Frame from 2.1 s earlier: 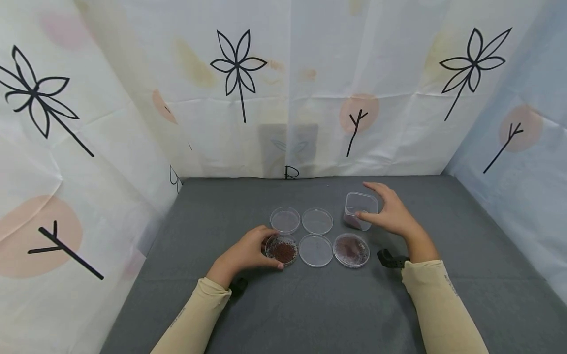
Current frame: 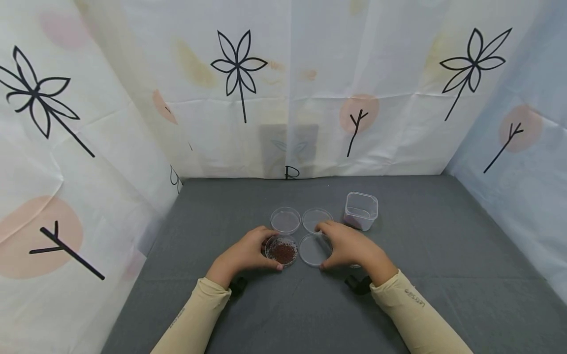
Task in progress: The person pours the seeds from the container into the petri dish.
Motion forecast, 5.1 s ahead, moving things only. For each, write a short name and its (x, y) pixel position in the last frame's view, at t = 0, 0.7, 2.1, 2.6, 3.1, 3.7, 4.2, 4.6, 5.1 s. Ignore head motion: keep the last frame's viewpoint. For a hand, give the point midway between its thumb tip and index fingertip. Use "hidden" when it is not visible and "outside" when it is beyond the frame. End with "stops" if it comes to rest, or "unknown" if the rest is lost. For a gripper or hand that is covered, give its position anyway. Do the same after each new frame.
clear round petri dish lid: (315, 250) (317, 236) (306, 248) (297, 252) (287, 251) stops
right hand: (317, 250) (314, 232) (303, 254) (293, 258) (284, 256) (283, 255) (282, 256) (283, 256) (310, 232)

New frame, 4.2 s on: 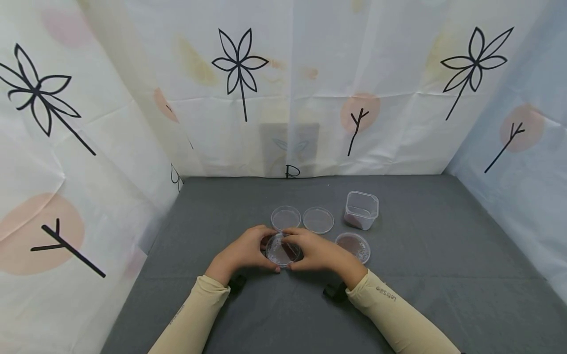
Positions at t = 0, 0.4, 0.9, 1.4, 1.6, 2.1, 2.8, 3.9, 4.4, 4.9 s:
left hand: (279, 253) (278, 252) (278, 253) (278, 253) (280, 253) (280, 240) (279, 215) stops
right hand: (282, 255) (283, 254) (310, 231) (359, 202) (364, 201) (365, 201) (365, 202) (364, 203) (366, 205) (362, 201)

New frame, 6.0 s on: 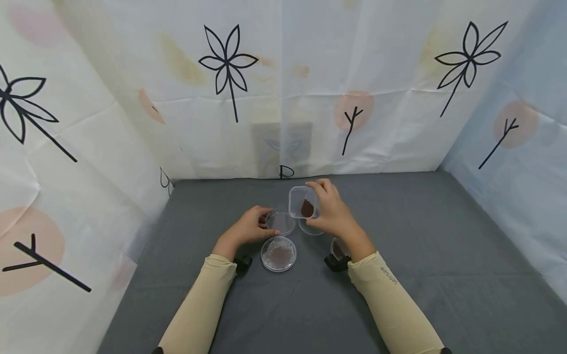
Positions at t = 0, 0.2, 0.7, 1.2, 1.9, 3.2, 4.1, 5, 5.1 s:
clear square plastic seed container: (305, 203) (299, 204) (294, 206) (290, 208) (288, 209) (287, 209) (291, 208) (350, 189) (354, 192)
right hand: (306, 202) (300, 203) (293, 206) (290, 206) (287, 207) (285, 208) (290, 206) (354, 186) (358, 188)

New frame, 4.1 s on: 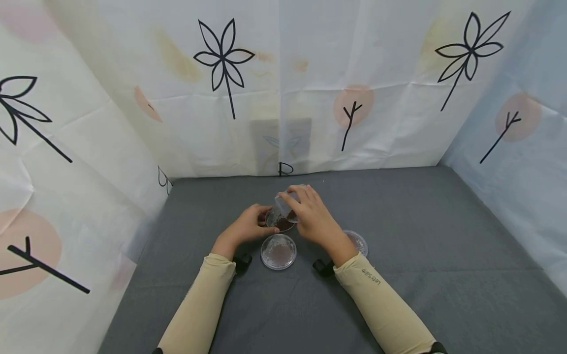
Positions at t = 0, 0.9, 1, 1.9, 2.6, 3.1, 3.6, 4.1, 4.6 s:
clear square plastic seed container: (290, 206) (350, 186) (354, 189) (357, 201) stops
right hand: (289, 203) (354, 183) (358, 185) (362, 198) (323, 196) (308, 214) (312, 218) (313, 213) (308, 203)

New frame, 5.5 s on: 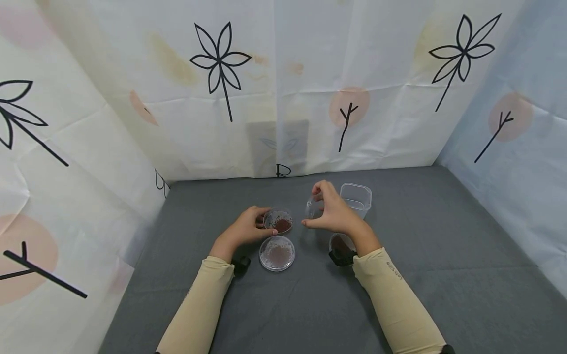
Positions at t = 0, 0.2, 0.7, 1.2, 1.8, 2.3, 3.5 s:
clear round petri dish lid: (315, 206) (310, 209) (307, 213) (298, 216) (288, 217) (280, 218) (278, 219)
right hand: (306, 209) (301, 211) (300, 215) (293, 219) (287, 220) (280, 222) (278, 225)

